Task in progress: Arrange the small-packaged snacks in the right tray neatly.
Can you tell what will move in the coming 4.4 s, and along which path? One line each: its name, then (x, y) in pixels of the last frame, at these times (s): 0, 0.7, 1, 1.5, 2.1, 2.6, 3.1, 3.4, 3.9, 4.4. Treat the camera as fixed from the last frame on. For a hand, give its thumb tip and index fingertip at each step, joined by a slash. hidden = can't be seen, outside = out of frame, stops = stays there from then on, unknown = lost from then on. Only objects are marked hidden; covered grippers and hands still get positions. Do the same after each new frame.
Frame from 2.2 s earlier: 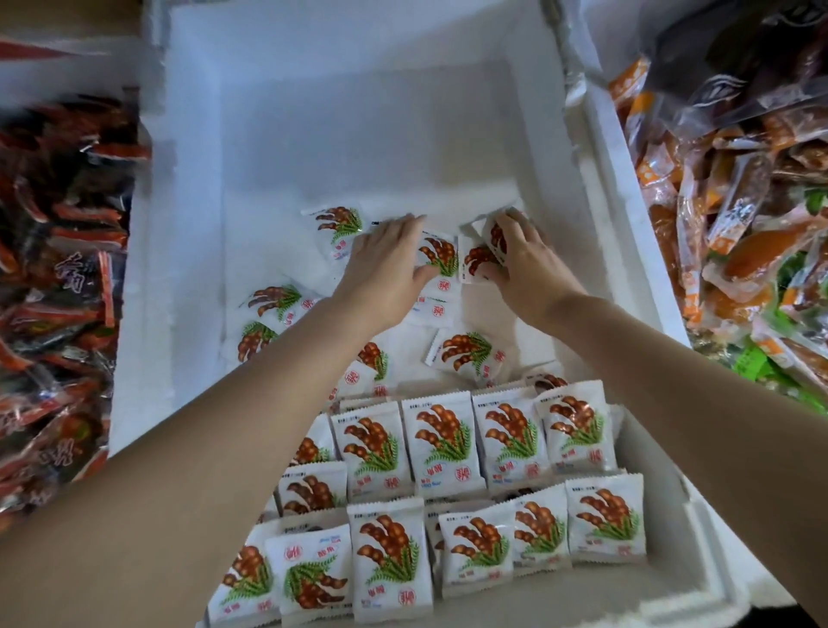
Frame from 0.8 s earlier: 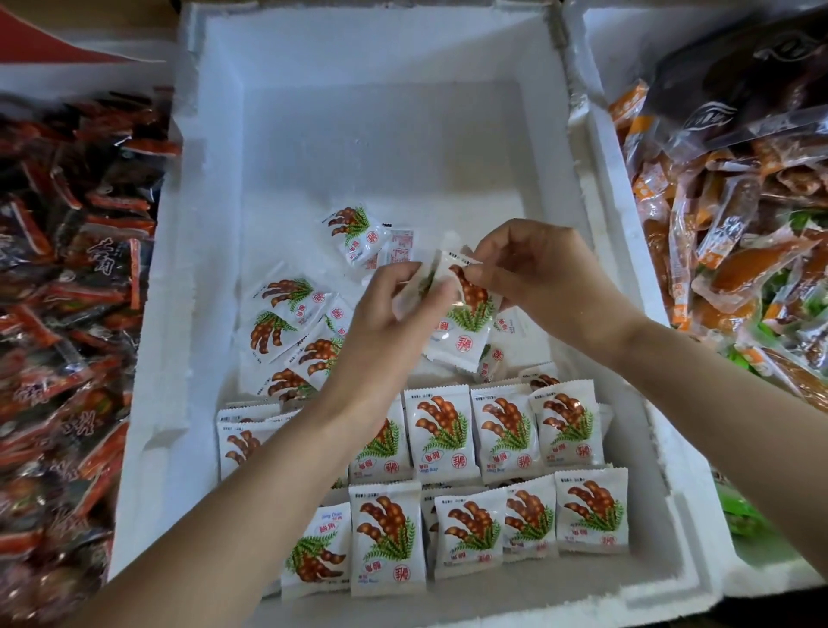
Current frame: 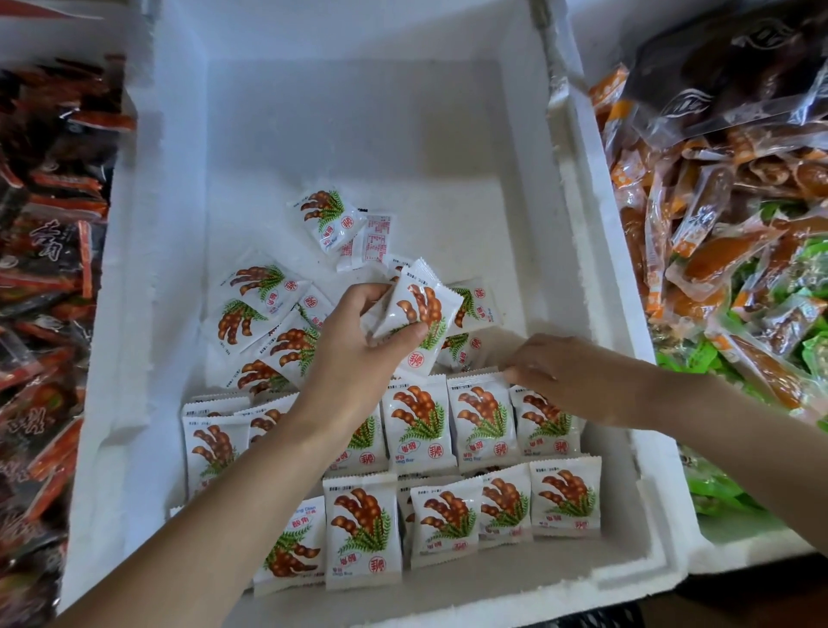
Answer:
white tamarind snack packet: (420, 313) (420, 322) (376, 323) (335, 342) (32, 456) (41, 492) (136, 498) (199, 441) (224, 438) (226, 456)
white tamarind snack packet: (380, 311) (375, 320) (336, 320) (285, 335) outside outside (18, 533) (37, 546) (32, 513) (120, 485)
white tamarind snack packet: (471, 306) (471, 306) (451, 309) (432, 318) (202, 534) (204, 554) (210, 559) stops
left hand: (428, 319)/(412, 283) (424, 327)/(406, 295) (386, 325)/(357, 305) (332, 340)/(330, 318) (16, 466)/outside (4, 520)/outside (103, 526)/(73, 484) (35, 509)/(45, 481) (19, 488)/(47, 469) (138, 512)/(105, 456)
right hand: (500, 371)/(508, 387) (510, 327)/(496, 304) (446, 322)/(443, 265) (413, 310)/(429, 294) (201, 489)/(196, 466) (187, 516)/(188, 493) (104, 479)/(88, 443) (170, 418)/(161, 401) (201, 406)/(190, 403) (167, 392)/(157, 381)

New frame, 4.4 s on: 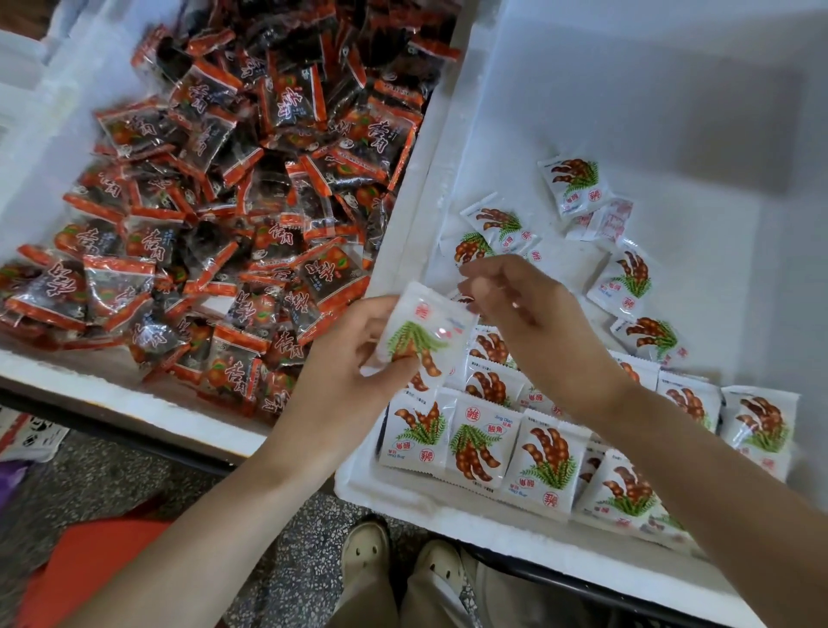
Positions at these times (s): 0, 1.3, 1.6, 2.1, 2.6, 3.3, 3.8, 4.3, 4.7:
white tamarind snack packet: (424, 337) (530, 341) (502, 359) stops
white tamarind snack packet: (499, 224) (499, 224) (499, 224) (510, 224) (523, 223) (533, 275) (563, 274) (534, 266) (545, 307)
white tamarind snack packet: (603, 219) (603, 219) (603, 219) (603, 219) (605, 219) (593, 262) (574, 329) (562, 370) (580, 375)
left hand: (425, 363)/(428, 310) (436, 328)/(478, 296) (415, 349)/(464, 320) (531, 239)/(537, 201) (526, 241)/(530, 189) (545, 240)/(553, 232) (592, 282)/(594, 260) (551, 272)/(552, 237) (566, 312)/(571, 296)
right hand: (469, 280)/(458, 270) (527, 312)/(533, 309) (505, 324)/(505, 306) (595, 249)/(622, 198) (597, 231)/(619, 198) (617, 278)/(601, 278) (561, 317)/(574, 324) (564, 351)/(573, 340) (564, 349)/(593, 294)

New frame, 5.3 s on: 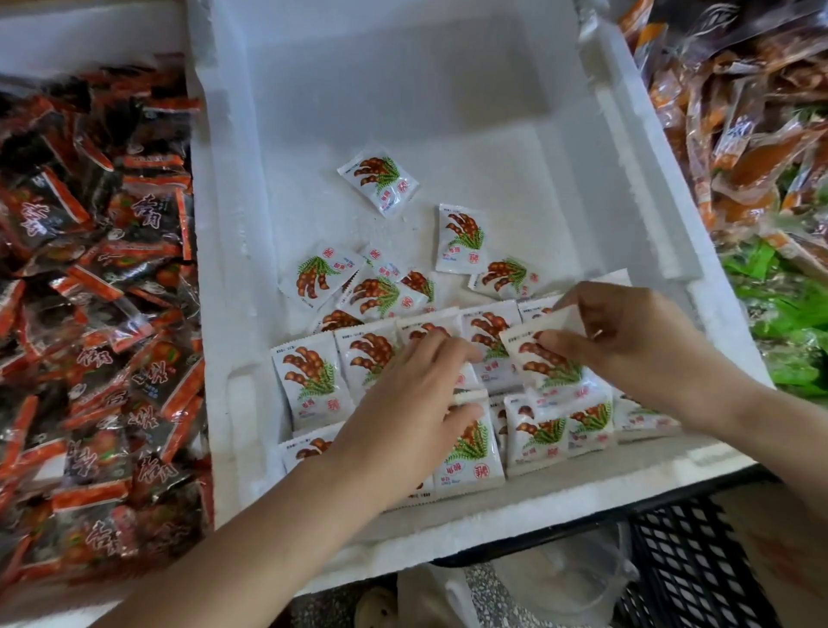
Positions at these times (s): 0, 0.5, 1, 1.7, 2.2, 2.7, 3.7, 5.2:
white tamarind snack packet: (550, 357) (608, 380) (593, 413) stops
white tamarind snack packet: (462, 238) (462, 238) (462, 238) (462, 238) (466, 229) (519, 304) (500, 344) (500, 344)
white tamarind snack packet: (505, 277) (505, 277) (505, 277) (503, 278) (534, 252) (578, 289) (563, 334) (563, 334)
white tamarind snack packet: (317, 276) (317, 276) (317, 276) (317, 276) (317, 276) (317, 276) hidden (310, 231)
left hand: (493, 394)/(494, 340) (533, 422)/(521, 382) (528, 404)/(522, 398) (463, 239)/(459, 199) (478, 227)/(464, 197) (536, 309)/(536, 287) (405, 259)/(404, 212) (320, 230)/(298, 211)
right hand: (536, 341)/(544, 332) (602, 349)/(590, 340) (584, 377)/(561, 364) (492, 294)/(499, 247) (516, 227)/(537, 229) (566, 254)/(561, 254) (468, 254)/(453, 232) (335, 218)/(350, 204)

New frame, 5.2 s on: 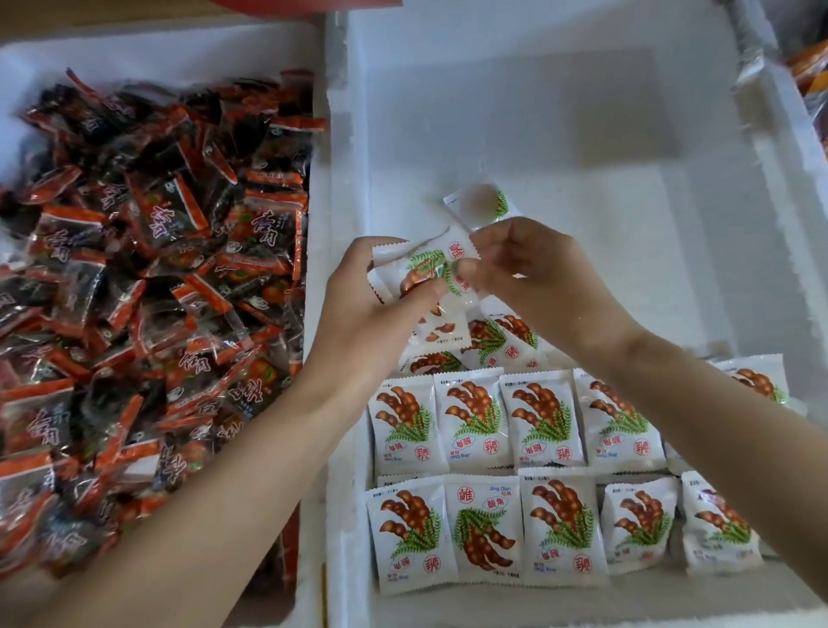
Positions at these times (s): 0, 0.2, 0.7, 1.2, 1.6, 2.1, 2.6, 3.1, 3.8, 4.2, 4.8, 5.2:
white tamarind snack packet: (498, 341) (498, 341) (480, 320) (478, 384) (469, 425) (471, 423) stops
white tamarind snack packet: (427, 269) (401, 271) (384, 280) (382, 295) (402, 327) (466, 398) (472, 418) (501, 486) (484, 527) stops
white tamarind snack packet: (435, 326) (404, 323) (383, 336) (385, 351) (409, 380) (451, 454) (414, 456) (393, 424) (435, 451) (540, 461) (719, 522) outside
left hand: (438, 271)/(417, 247) (405, 274)/(381, 240) (390, 286)/(367, 248) (393, 300)/(367, 264) (415, 330)/(393, 297) (466, 413)/(452, 360) (458, 436)/(438, 394) (399, 382)/(395, 370) (440, 414)/(447, 413) (544, 471)/(514, 409) (645, 483)/(658, 470) (666, 542)/(720, 486)
right hand: (455, 258)/(468, 243) (464, 319)/(477, 294) (465, 313)/(476, 290) (473, 364)/(481, 361) (463, 389)/(462, 356) (463, 372)/(462, 336) (449, 440)/(455, 385) (485, 480)/(477, 438) (481, 483)/(484, 423) (570, 429)/(586, 402) (714, 451)/(720, 448) outside/(811, 462)

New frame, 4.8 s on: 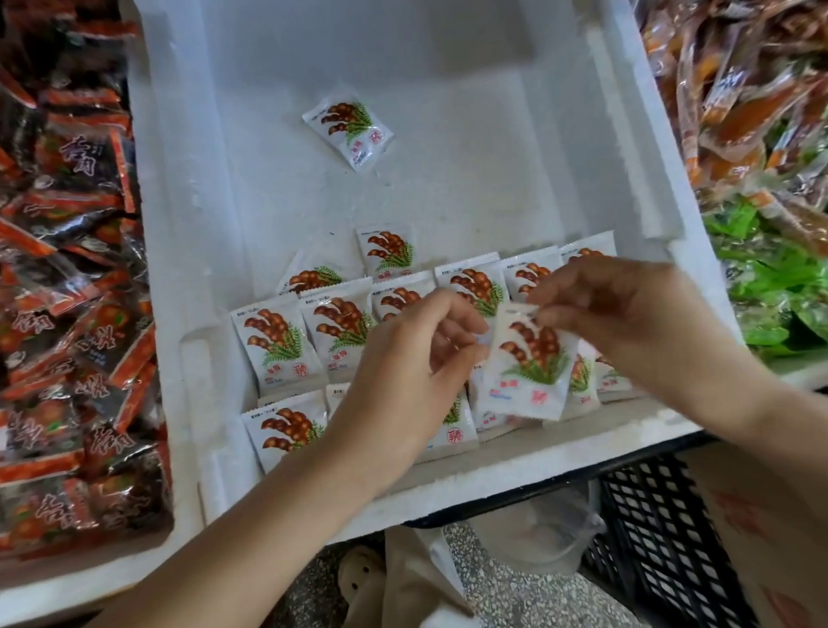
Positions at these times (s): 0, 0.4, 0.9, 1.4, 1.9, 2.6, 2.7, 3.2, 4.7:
white tamarind snack packet: (348, 128) (348, 128) (348, 128) (348, 128) (360, 137) (315, 144) (315, 148) (177, 146) (29, 263)
white tamarind snack packet: (530, 361) (644, 348) (639, 362) (630, 364) stops
white tamarind snack packet: (387, 250) (387, 250) (387, 250) (387, 250) (399, 259) (395, 193) (369, 180) (241, 167) (101, 258)
white tamarind snack packet: (313, 277) (313, 277) (313, 277) (313, 277) (313, 277) (313, 277) (313, 277) (313, 277) (284, 348)
left hand: (488, 350)/(493, 335) (530, 407)/(567, 350) (548, 402)/(578, 352) (372, 176)/(373, 139) (367, 160)/(334, 95) (334, 146)/(326, 113) (332, 142)/(318, 112) (263, 184)/(223, 123) (149, 269)/(89, 209)
right hand: (540, 311)/(535, 303) (644, 306)/(628, 314) (621, 334)/(598, 315) (411, 230)/(405, 188) (389, 273)/(385, 235) (386, 173)/(396, 166) (362, 163)/(376, 148) (299, 127)/(289, 120) (240, 309)/(226, 296)

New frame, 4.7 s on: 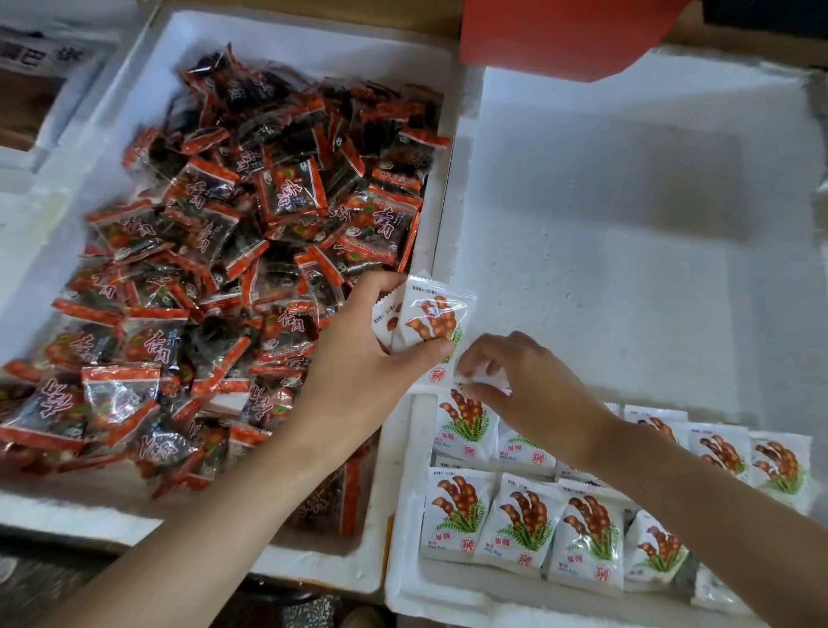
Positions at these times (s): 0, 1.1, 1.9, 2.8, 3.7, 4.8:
white tamarind snack packet: (388, 317) (536, 396) (646, 422) (810, 443) (782, 474) hidden
white tamarind snack packet: (433, 330) (623, 426) (684, 462) (684, 462) hidden hidden
left hand: (449, 344)/(430, 289) (551, 405)/(553, 364) (657, 435)/(657, 387) (695, 481)/(710, 405) (665, 452)/(656, 387) (116, 449)/(72, 396)
right hand: (457, 379)/(452, 365) (615, 412)/(636, 399) (654, 423)/(662, 396) (827, 406)/(810, 405) (780, 439)/(753, 423) (236, 506)/(224, 419)

